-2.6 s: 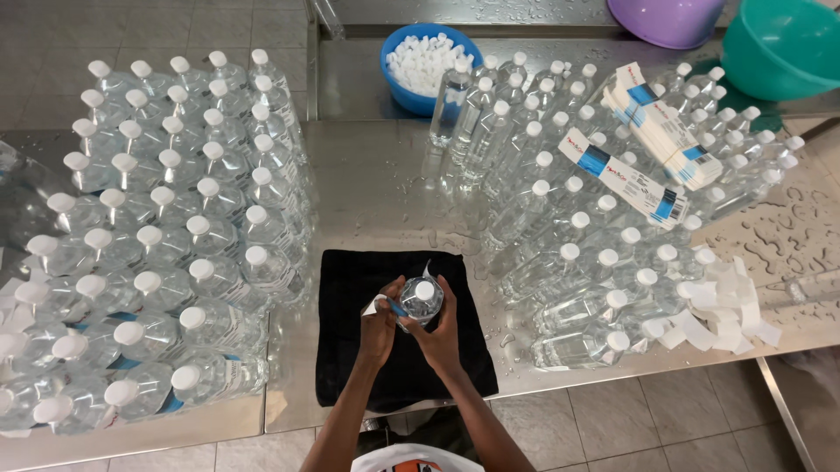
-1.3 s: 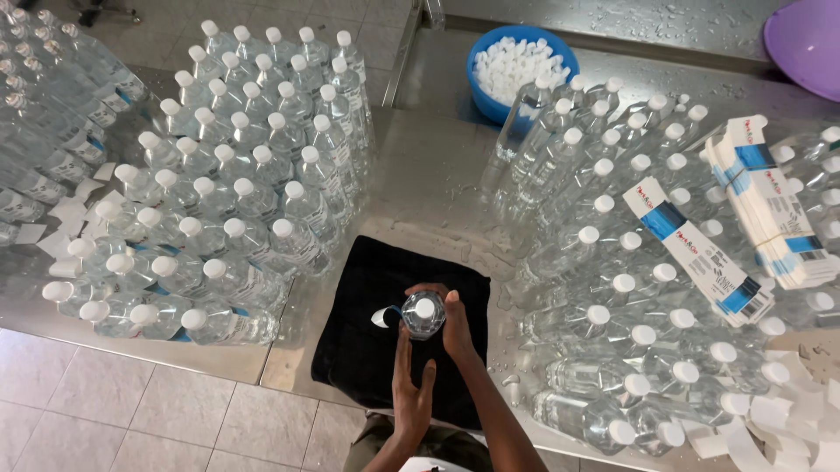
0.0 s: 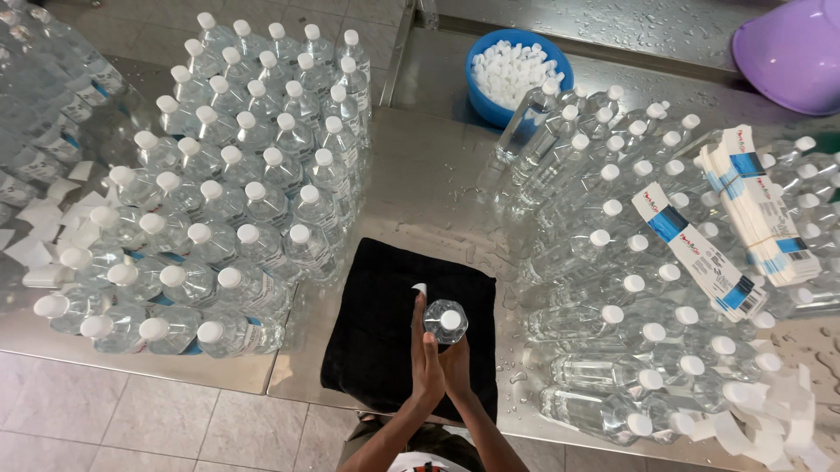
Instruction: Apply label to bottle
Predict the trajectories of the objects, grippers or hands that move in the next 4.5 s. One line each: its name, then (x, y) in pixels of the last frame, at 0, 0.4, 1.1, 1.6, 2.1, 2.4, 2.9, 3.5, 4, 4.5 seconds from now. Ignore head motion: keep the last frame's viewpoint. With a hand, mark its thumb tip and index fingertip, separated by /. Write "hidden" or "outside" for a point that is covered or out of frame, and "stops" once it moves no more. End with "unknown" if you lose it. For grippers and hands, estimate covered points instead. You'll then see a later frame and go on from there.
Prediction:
clear water bottle with white cap: (445, 321) (447, 319) (457, 328) (439, 335) (432, 343) (411, 350) (321, 313) (301, 297) stops
blue and white label: (430, 319) (429, 317) (441, 326) (451, 304) (399, 305) (374, 317) (299, 325) (277, 311) hidden hidden
left hand: (429, 345)/(421, 308) (419, 330)/(437, 299) (430, 308)/(462, 308) (414, 304)/(452, 293) (377, 416)/(392, 349) (279, 425)/(305, 434) (232, 438)/(265, 458) (269, 393)/(293, 372) (420, 380)/(439, 352) (455, 358)/(447, 316)
right hand: (415, 349)/(438, 320) (419, 344)/(438, 317) (421, 349)/(450, 314) (435, 365)/(436, 334) (445, 371)/(395, 373) (427, 370)/(387, 370) (308, 342)/(325, 295) (283, 326)/(331, 281) (444, 348)/(457, 313) (456, 344)/(480, 318)

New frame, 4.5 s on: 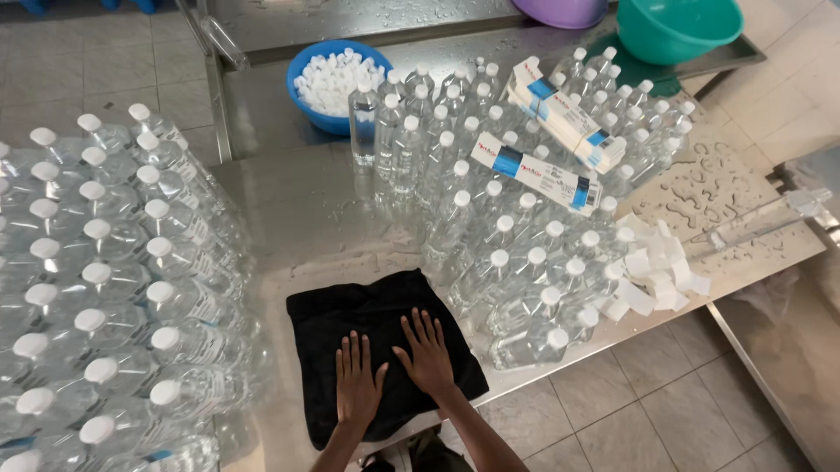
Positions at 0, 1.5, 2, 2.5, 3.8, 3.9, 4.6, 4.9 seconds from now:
clear water bottle with white cap: (362, 126) (340, 172) (364, 332) (410, 330) (421, 366) stops
blue and white label: (537, 174) (537, 174) (537, 174) (537, 174) (494, 190) (459, 237) (326, 386) (323, 413)
left hand: (394, 365)/(368, 332) (357, 181)/(318, 157) (363, 292)/(358, 305) (436, 319)/(398, 327) (342, 357)/(363, 353) (328, 352)/(367, 367) (302, 412)/(297, 396) (316, 426)/(320, 410)

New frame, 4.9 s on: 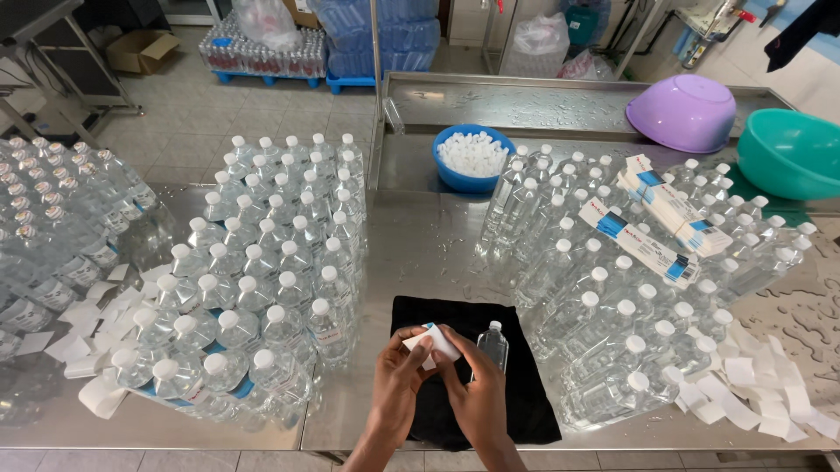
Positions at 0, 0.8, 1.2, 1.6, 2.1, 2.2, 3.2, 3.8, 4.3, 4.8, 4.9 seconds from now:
blue and white label: (432, 345) (478, 348) (520, 357) (557, 356) (592, 386) (599, 387) (552, 335) (541, 337) (530, 331) (497, 347) (517, 336)
white backing paper strip: hidden (525, 347) (563, 331) (607, 334) (719, 354) (729, 362) (787, 329) hidden hidden hidden hidden
left hand: (427, 349)/(429, 343) (484, 364)/(482, 368) (481, 372)/(491, 360) (523, 366)/(527, 354) (531, 386)/(524, 384) (536, 381)/(535, 384) (533, 340)/(532, 325) (519, 349)/(518, 329) (504, 348)/(504, 325) (483, 347)/(480, 337) (509, 343)/(503, 332)
right hand: (438, 364)/(445, 336) (542, 355)/(536, 357) (600, 336)/(583, 334) (623, 354)/(580, 336) (732, 359)/(733, 360) (750, 367)/(752, 364) (772, 355)/(770, 350) (570, 376)/(550, 350) (592, 358)/(583, 347) (752, 370)/(754, 356) (743, 354)/(767, 338)

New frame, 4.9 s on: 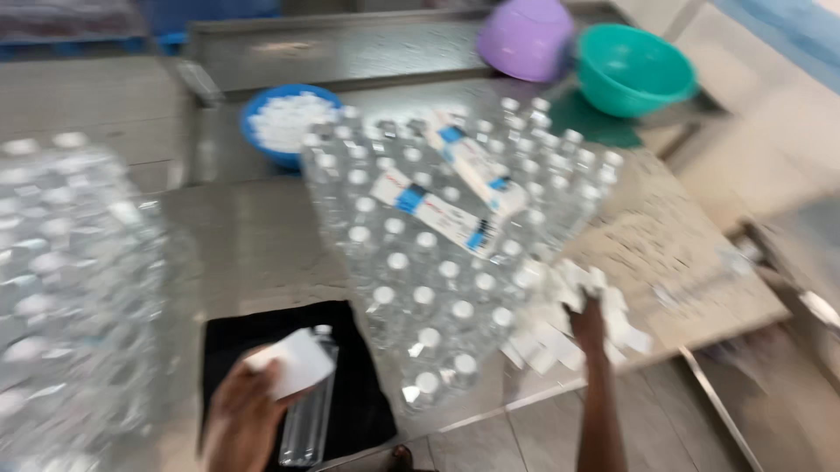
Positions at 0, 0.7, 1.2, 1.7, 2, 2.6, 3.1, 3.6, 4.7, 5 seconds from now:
blue and white label: (291, 363) (289, 401) (216, 424) (127, 457) outside (154, 387) (217, 345) (244, 355) (284, 363) (291, 369)
white backing paper piece: hidden hidden hidden (104, 459) outside hidden hidden hidden hidden hidden
left hand: (274, 379)/(276, 361) (270, 403)/(259, 365) (193, 453)/(202, 433) outside/(102, 467) outside outside (187, 412)/(187, 382) (205, 391)/(221, 373) (263, 374)/(271, 369) (265, 379)/(279, 380)
right hand: (558, 301)/(580, 280) (308, 406)/(316, 410) (203, 450)/(210, 446) (130, 471)/(140, 465) (109, 470)/(123, 466) (183, 352)/(184, 359) (247, 348)/(250, 333) (249, 429)/(243, 406) (304, 394)/(313, 371) (318, 362)/(326, 359)

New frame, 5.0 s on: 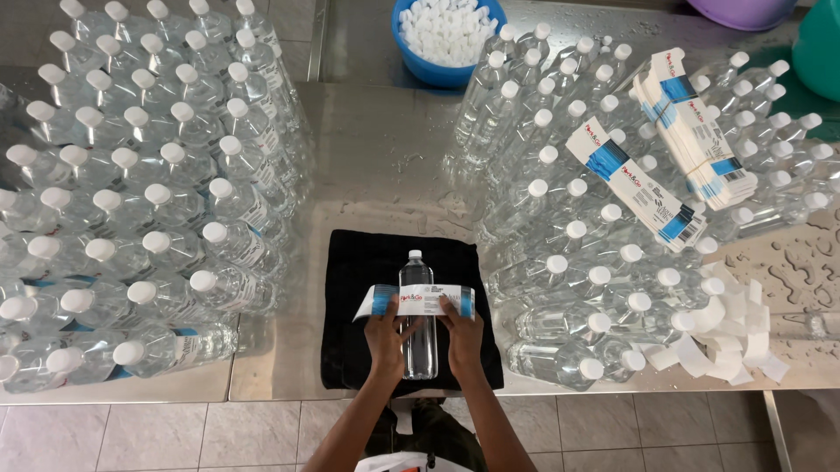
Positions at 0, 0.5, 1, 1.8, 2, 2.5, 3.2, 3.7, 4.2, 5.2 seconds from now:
clear water bottle with white cap: (417, 319) (417, 319) (417, 319) (418, 322) (418, 320) (424, 286) (423, 312) (421, 312) (418, 313) (424, 298)
blue and white label: (417, 302) (422, 286) (421, 284) (422, 285) (422, 286) (425, 278) (419, 316) (414, 321) (407, 330) (402, 319)
left hand: (397, 306)/(405, 309) (391, 283)/(388, 283) (389, 274)/(392, 281) (392, 277)/(401, 294) (393, 277)/(403, 299) (393, 264)/(412, 256) (441, 341)/(398, 272) (436, 328)/(409, 279) (446, 328)/(412, 274) (477, 356)/(420, 326)
right hand: (445, 303)/(447, 299) (445, 287)/(442, 291) (444, 283)/(444, 291) (440, 284)/(452, 293) (436, 283)/(448, 294) (448, 263)/(448, 263) (455, 302)/(474, 292) (459, 324)/(454, 287) (476, 271)/(414, 265) (441, 285)/(405, 305)

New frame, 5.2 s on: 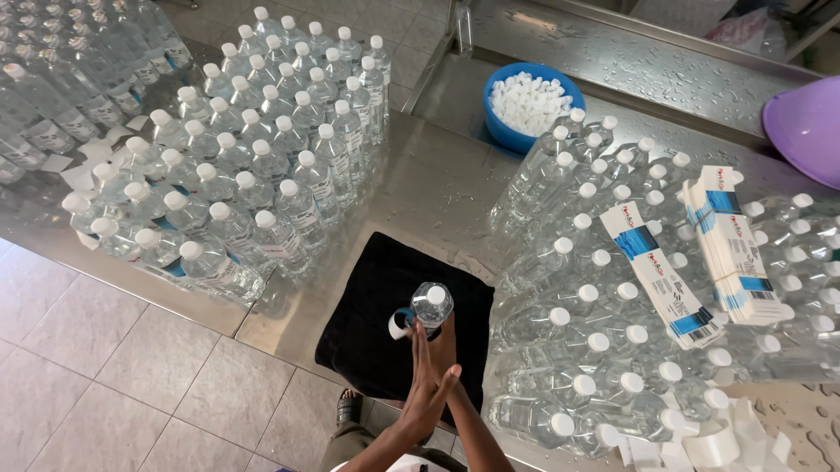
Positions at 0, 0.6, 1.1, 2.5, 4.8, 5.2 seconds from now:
clear water bottle with white cap: (430, 305) (433, 306) (434, 313) (264, 288) hidden hidden
blue and white label: (406, 321) (422, 308) (427, 326) (263, 300) hidden hidden
left hand: (459, 374)/(419, 332) (417, 327)/(415, 290) (413, 305)/(439, 295) (218, 353)/(228, 341) unknown
right hand: (451, 309)/(413, 312) (414, 323)/(411, 302) (400, 336)/(432, 304) (236, 311)/(282, 276) unknown

